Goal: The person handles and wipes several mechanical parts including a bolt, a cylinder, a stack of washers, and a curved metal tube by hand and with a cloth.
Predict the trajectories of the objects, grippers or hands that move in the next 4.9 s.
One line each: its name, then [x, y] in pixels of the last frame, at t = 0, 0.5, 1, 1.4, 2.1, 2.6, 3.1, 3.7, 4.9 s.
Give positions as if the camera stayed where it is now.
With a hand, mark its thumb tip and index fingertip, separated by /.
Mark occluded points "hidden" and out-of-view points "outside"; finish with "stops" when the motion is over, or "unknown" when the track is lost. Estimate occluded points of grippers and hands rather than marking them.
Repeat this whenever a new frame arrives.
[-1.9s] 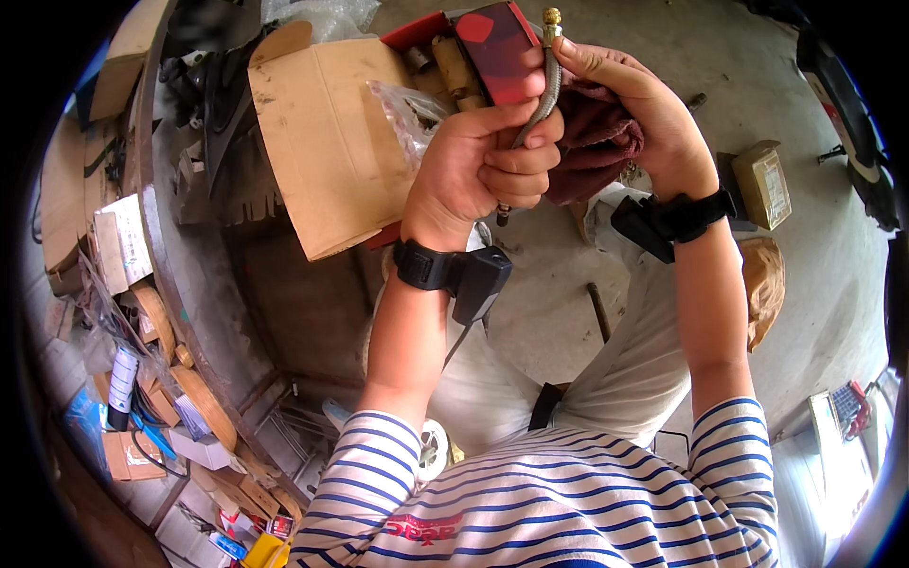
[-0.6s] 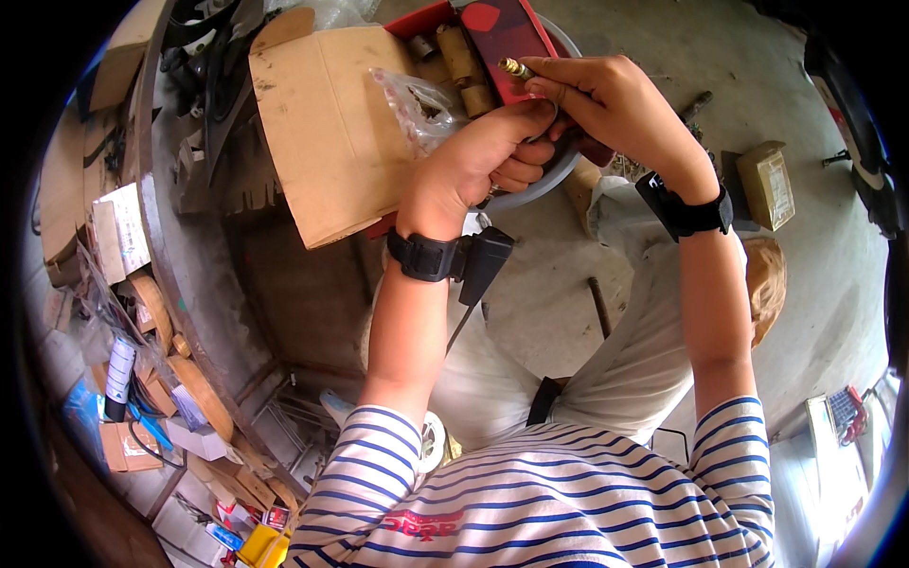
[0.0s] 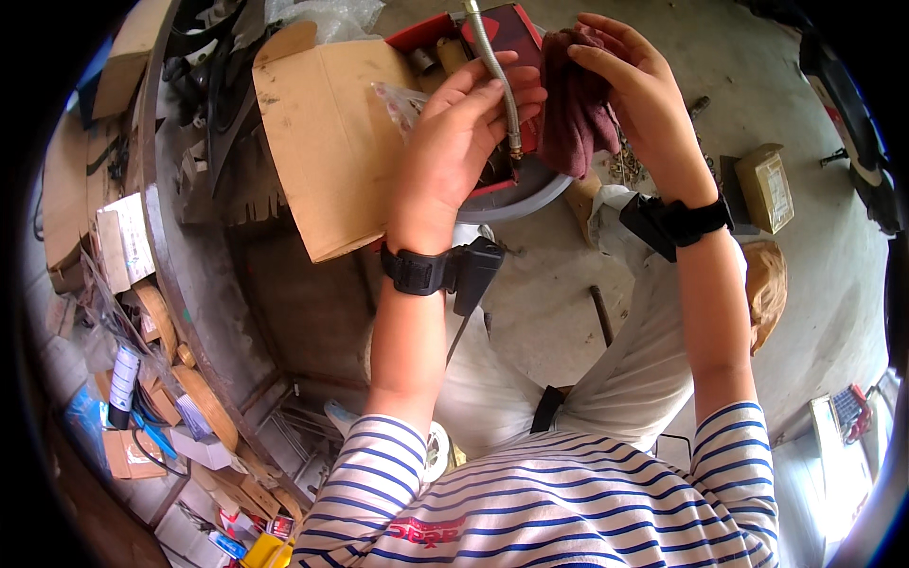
curved braided metal tube with brass fitting: [501, 80] [538, 85] [530, 82] [547, 84] [545, 111] [496, 75] [475, 82] [424, 75] [460, 134]
maroon cloth: [575, 102] [574, 82] [567, 71] [566, 108] [558, 109] [533, 94] [524, 109] [558, 117] [562, 115]
left hand: [495, 78]/[516, 60] [547, 100]/[538, 81] [541, 94]/[528, 80] [548, 96]/[562, 91] [473, 61]/[477, 55] [503, 73]/[499, 62] [433, 51]/[449, 40] [333, 66]/[343, 46] [379, 57]/[424, 39]
right hand: [584, 41]/[576, 22] [582, 52]/[575, 10] [599, 24]/outside [560, 47]/[554, 20] [523, 73]/[545, 38] [498, 109]/[514, 70] [499, 115]/[502, 88] [532, 74]/[527, 64] [556, 51]/[531, 47]

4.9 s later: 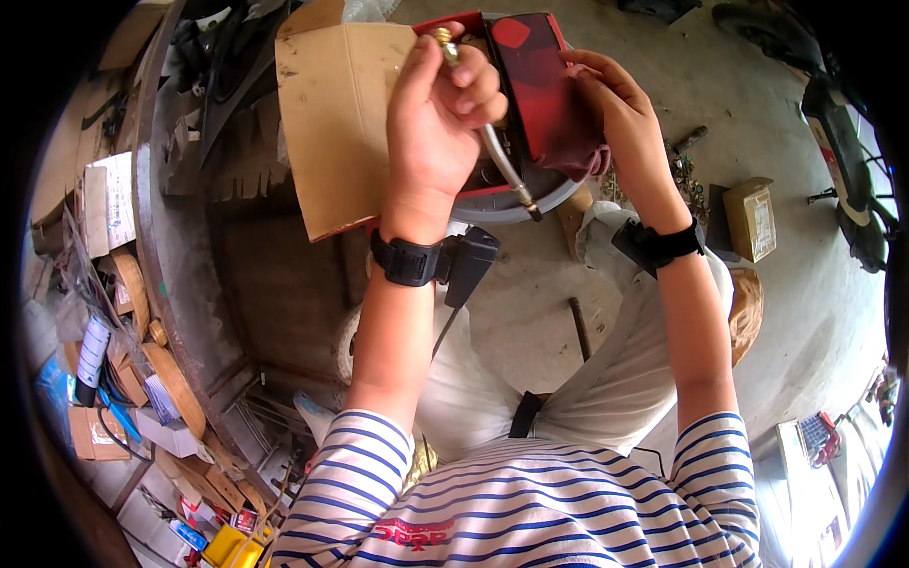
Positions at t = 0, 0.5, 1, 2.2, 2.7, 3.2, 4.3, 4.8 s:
curved braided metal tube with brass fitting: [487, 131] [515, 170] [519, 178] [517, 179] [519, 174] [526, 147] [518, 148] [514, 147]
maroon cloth: [581, 128] [564, 139] [576, 143] stops
left hand: [419, 39]/[469, 30] [494, 55]/[546, 82] [512, 61]/[566, 94] [515, 62]/[557, 101] [515, 64]/[552, 100] [542, 95]/[554, 98] [538, 93]/[551, 93] [533, 90]/[546, 92]
right hand: [587, 66]/[562, 58] [554, 84]/[525, 80] [561, 90]/[538, 69] [561, 82]/[532, 77] [557, 88]/[533, 75] [567, 73]/[551, 75] [573, 67]/[549, 52] [569, 71]/[547, 49]

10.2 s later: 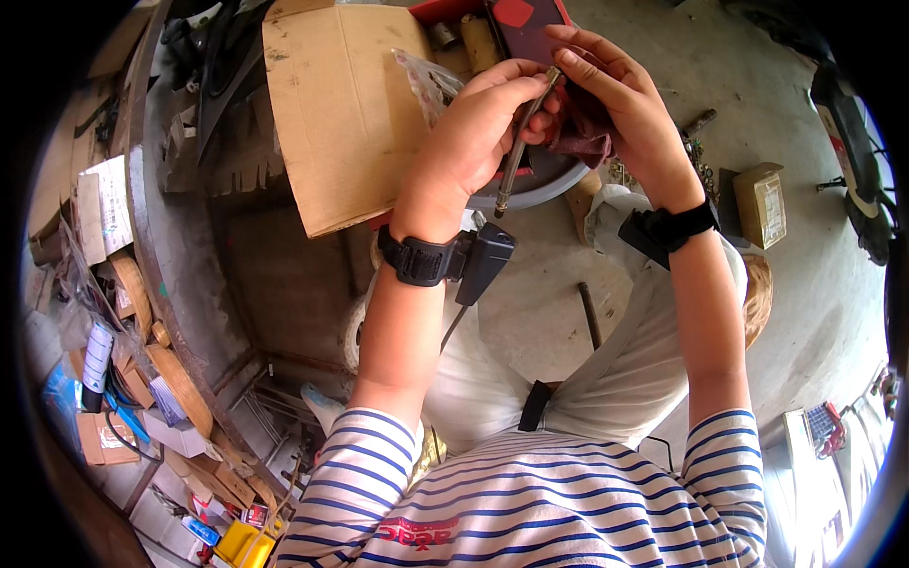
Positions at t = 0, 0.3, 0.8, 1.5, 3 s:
left hand: [540, 75]/[557, 77] [538, 76]/[555, 78] [544, 70]/[560, 71] [544, 72]/[557, 73] [500, 51]/[518, 53]
right hand: [568, 53]/[544, 33] [579, 46]/[557, 30] [573, 55]/[558, 26] [570, 48]/[567, 23] [605, 38]/[569, 17]

